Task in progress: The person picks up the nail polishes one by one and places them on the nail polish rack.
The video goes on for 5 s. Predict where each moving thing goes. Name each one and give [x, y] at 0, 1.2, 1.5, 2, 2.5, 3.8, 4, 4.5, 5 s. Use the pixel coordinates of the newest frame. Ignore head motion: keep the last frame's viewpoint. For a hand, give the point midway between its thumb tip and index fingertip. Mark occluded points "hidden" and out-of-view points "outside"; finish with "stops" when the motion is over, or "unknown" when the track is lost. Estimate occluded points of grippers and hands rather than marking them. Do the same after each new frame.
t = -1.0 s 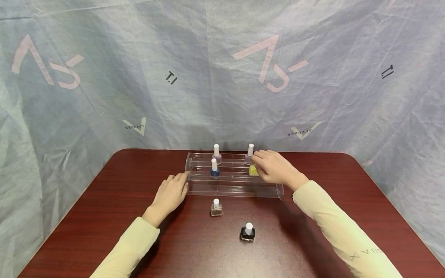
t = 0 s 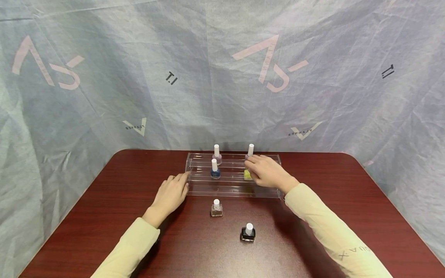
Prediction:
right hand: [250, 170] [249, 167] [249, 166] [249, 164] [251, 172] [251, 200] [250, 203] [249, 213] [247, 225]

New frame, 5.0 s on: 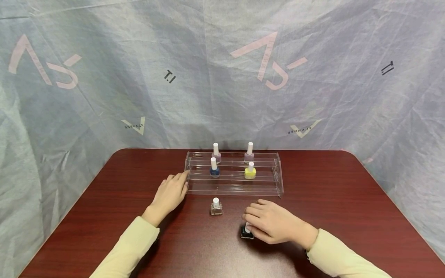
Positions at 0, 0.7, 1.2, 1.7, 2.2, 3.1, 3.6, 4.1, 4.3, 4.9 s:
black nail polish bottle: [248, 232] [246, 231] [246, 231] [247, 224] [249, 207] [251, 182] [252, 179] [251, 182] [251, 183] [250, 186]
right hand: [246, 224] [247, 232] [249, 232] [251, 225] [252, 206] [253, 180] [255, 176] [253, 180] [253, 182] [252, 184]

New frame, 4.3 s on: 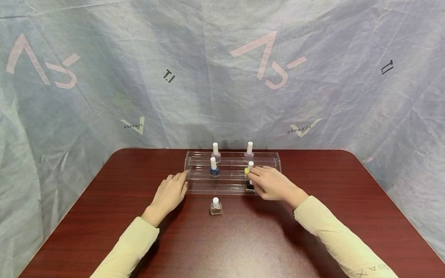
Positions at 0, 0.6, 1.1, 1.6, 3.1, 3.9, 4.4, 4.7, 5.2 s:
right hand: [252, 181] [252, 184] [252, 183] [252, 183] [234, 190] [218, 201] [213, 205] stops

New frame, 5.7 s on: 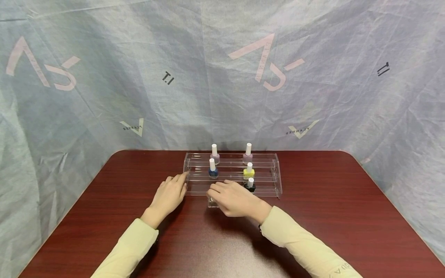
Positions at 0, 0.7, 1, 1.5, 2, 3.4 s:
clear nail polish bottle: [212, 200] [211, 183] [212, 180] [212, 182] stops
right hand: [213, 198] [212, 185] [214, 181] [214, 181] [214, 183] [213, 178]

